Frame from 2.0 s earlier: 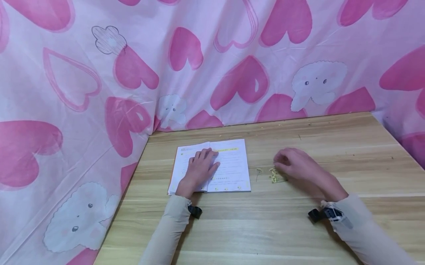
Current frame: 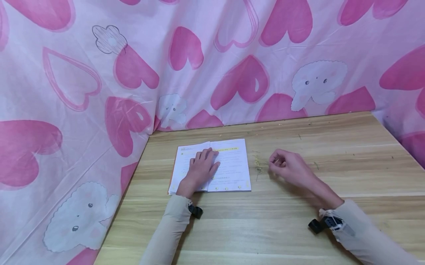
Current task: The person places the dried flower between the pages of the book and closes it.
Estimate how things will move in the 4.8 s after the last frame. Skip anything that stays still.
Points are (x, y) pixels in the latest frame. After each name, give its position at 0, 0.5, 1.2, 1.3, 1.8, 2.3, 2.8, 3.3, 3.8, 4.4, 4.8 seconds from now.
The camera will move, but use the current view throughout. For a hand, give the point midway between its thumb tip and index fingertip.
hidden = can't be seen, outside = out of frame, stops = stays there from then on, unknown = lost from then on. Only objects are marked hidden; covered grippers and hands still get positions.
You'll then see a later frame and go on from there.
branched yellow dried flower sprig: (258, 160) (234, 156) (226, 156) (226, 157) (224, 161) (224, 160) (224, 160) (224, 160) (224, 160) (225, 157) hidden
left hand: (219, 158) (219, 158) (222, 162) (222, 162) (222, 162) (223, 162) (222, 162) (245, 177) (251, 177) (236, 170) (228, 164)
right hand: (271, 166) (245, 157) (233, 161) (231, 164) (230, 167) (245, 146) (243, 149) unknown

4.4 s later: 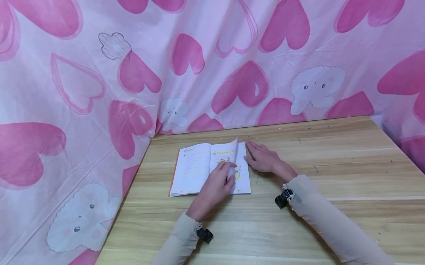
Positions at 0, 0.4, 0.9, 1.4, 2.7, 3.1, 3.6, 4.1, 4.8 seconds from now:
small single-stem dried flower: hidden hidden hidden hidden hidden hidden hidden (256, 175) (265, 170)
left hand: (236, 172) (228, 166) (230, 165) (224, 160) (181, 168) (187, 172) (206, 164) (214, 162) (214, 162)
right hand: (247, 149) (244, 151) (244, 151) (244, 151) (244, 151) (244, 151) (246, 149) (259, 171) (271, 174)

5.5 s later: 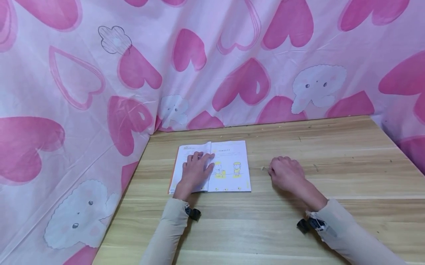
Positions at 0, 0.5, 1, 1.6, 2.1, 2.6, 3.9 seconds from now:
book with orange cover: (210, 167) (210, 167) (210, 167) (210, 167) (210, 167) (210, 167) (226, 165)
small single-stem dried flower: (264, 169) (263, 170) (237, 157) (229, 157) stops
right hand: (276, 175) (276, 176) (244, 164) (232, 165) (241, 152) stops

